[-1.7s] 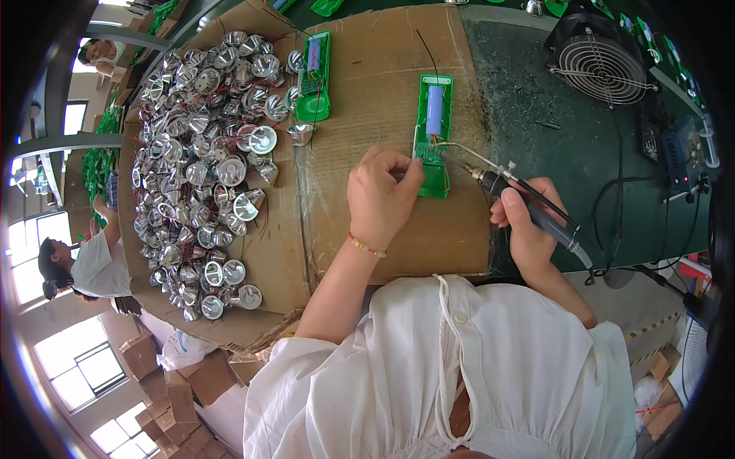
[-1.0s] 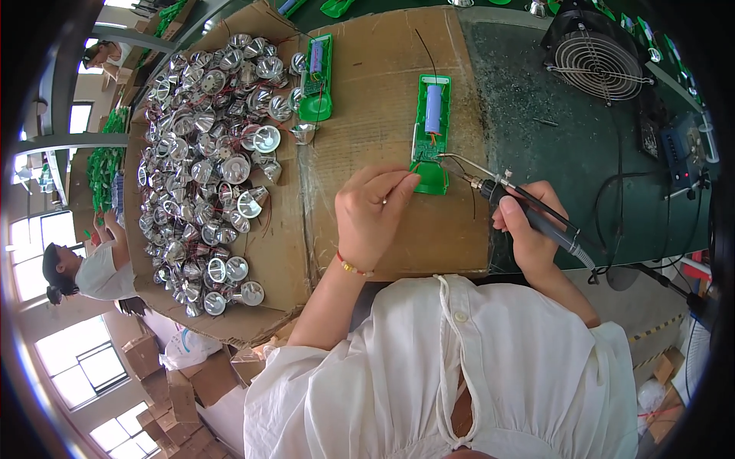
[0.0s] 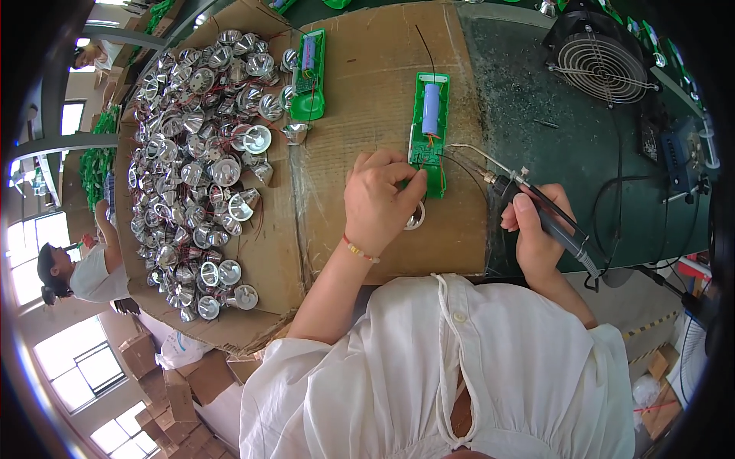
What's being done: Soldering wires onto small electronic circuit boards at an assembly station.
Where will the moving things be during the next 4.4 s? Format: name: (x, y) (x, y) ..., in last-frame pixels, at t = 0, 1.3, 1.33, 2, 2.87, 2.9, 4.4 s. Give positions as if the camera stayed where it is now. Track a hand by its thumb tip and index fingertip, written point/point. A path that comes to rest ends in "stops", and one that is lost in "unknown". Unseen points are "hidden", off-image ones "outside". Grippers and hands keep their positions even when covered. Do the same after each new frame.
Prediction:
soldering iron: (534, 211) (555, 200) (555, 199) (557, 177) (539, 216) (539, 213) (546, 228)
green housing with battery and circuit board: (428, 134) outside stops
green housing with battery and circuit board: hidden outside outside (437, 123) stops
silver reflector cup with wires: (413, 215) outside stops
left hand: (421, 173)/(415, 177) outside outside (319, 133)/(308, 138) (422, 160)/(416, 164) (424, 160)/(417, 164) (437, 181)/(432, 175)
right hand: (520, 195)/(525, 194) (528, 187)/(539, 182) (529, 186)/(540, 182) (544, 160)/(545, 162) (517, 197)/(524, 196) (516, 195)/(523, 195) (528, 212)/(535, 209)

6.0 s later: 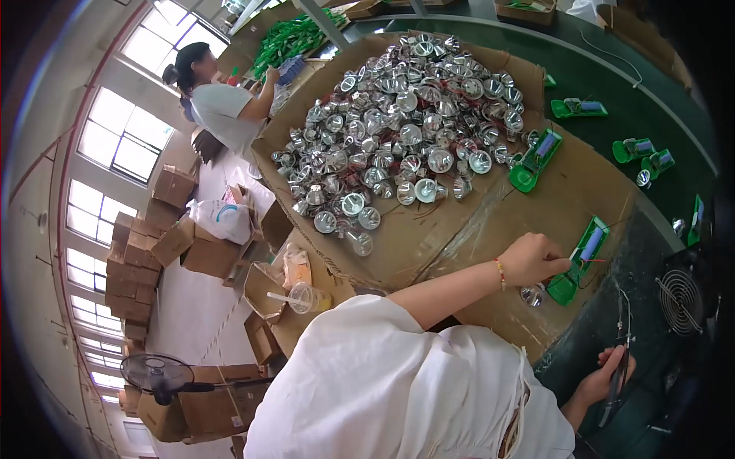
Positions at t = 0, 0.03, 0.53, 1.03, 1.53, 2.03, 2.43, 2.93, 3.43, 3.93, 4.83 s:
soldering iron: (620, 365) (621, 361) (608, 358) (601, 362) (607, 359) (618, 354) (620, 352) (621, 353) (616, 359) (591, 339) (596, 342)
green housing with battery and circuit board: (579, 259) (580, 256) (653, 222) (687, 210) stops
green housing with battery and circuit board: (633, 149) (633, 149) (633, 149) (633, 149) (614, 223) (582, 250) stops
silver reflector cup with wires: (532, 295) (534, 292) (620, 240) (674, 208) stops
silver reflector cup with wires: hidden hidden hidden hidden hidden (487, 127) (499, 189) (512, 234) (523, 279) hidden hidden
silver reflector cup with wires: hidden hidden hidden hidden hidden hidden (513, 181) (507, 186) (501, 190) stops
left hand: (563, 272)/(552, 269) (562, 269)/(552, 267) (622, 221)/(618, 220) (649, 147)/(652, 128) (580, 252)/(594, 212) (499, 143)/(483, 108) (515, 221)/(522, 203) (518, 213)/(524, 201) (549, 253)/(547, 250) (561, 257)/(551, 252) (560, 257)/(552, 257)
right hand: (623, 345)/(620, 346) (623, 342)/(620, 343) (604, 338)/(607, 341) (597, 339)/(602, 343) (606, 331)/(607, 337) (620, 328)/(618, 331) (623, 330)/(621, 333) (624, 331)/(621, 334) (616, 336)/(618, 337) (588, 315)/(592, 320) (596, 319)/(597, 324)

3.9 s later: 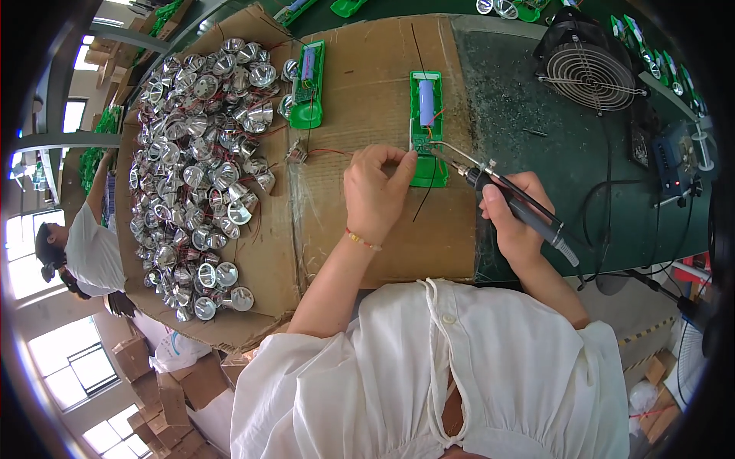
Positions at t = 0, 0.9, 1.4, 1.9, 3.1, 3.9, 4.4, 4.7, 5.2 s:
soldering iron: (513, 204) (523, 203) (516, 204) (539, 200) (555, 193) (546, 228) (517, 233) stops
green housing with battery and circuit board: (427, 129) (427, 129) (427, 129) (424, 128) (524, 5) stops
green housing with battery and circuit board: (348, 6) hidden hidden hidden (424, 60) (426, 155) stops
left hand: (410, 153)/(399, 157) (410, 154)/(403, 161) (422, 161)/(413, 162) (419, 160)/(412, 162) (420, 91)/(406, 48) (393, 183)/(385, 186) (412, 189)/(404, 194) stops
right hand: (488, 186)/(497, 185) (501, 183)/(508, 184) (494, 185)/(500, 187) (529, 177)/(528, 179) (537, 171)/(539, 173) (526, 209)/(530, 206) (491, 218)/(500, 217) stops

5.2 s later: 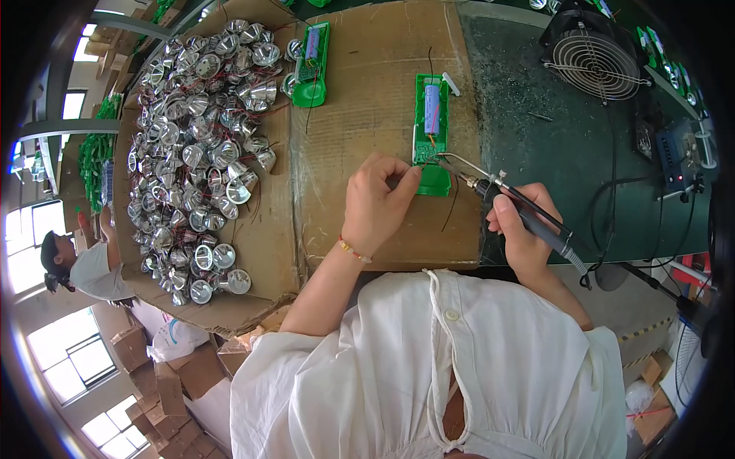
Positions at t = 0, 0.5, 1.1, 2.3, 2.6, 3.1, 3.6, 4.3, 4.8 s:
soldering iron: (523, 212) (527, 211) (523, 213) (539, 203) (565, 195) (560, 196) (559, 195) (557, 193) (556, 200)
green housing with battery and circuit board: (432, 134) (432, 134) (432, 134) (429, 133) (430, 133) (430, 133) (425, 134) (423, 136) (444, 13)
left hand: (415, 169)/(406, 176) (416, 170)/(406, 176) (415, 160)/(407, 166) (417, 161)/(408, 171) (391, 121)/(385, 125) (426, 74)/(421, 70) (420, 75)/(411, 74) (410, 69)/(394, 60) (460, 40)/(446, 6)
right hand: (500, 195)/(507, 197) (507, 194)/(512, 193) (499, 197)/(507, 194) (520, 185)/(526, 183) (548, 168)/(550, 169) (537, 167)/(541, 169) unknown

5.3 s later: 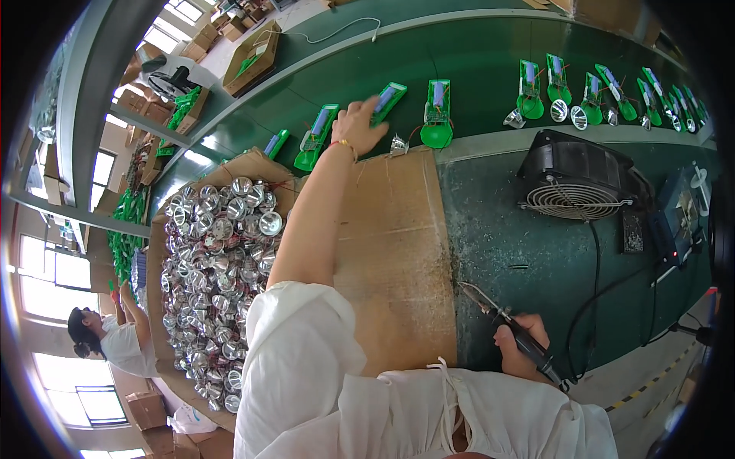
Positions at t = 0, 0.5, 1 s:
soldering iron: (523, 339) (523, 327) (531, 323)
green housing with battery and circuit board: (381, 109) (392, 248) (406, 295)
left hand: (385, 118)/(372, 90) (397, 277)/(382, 239) (231, 242)/(203, 238)
right hand: (499, 328)/(511, 323) (506, 316)/(513, 314) (511, 306)/(515, 305)

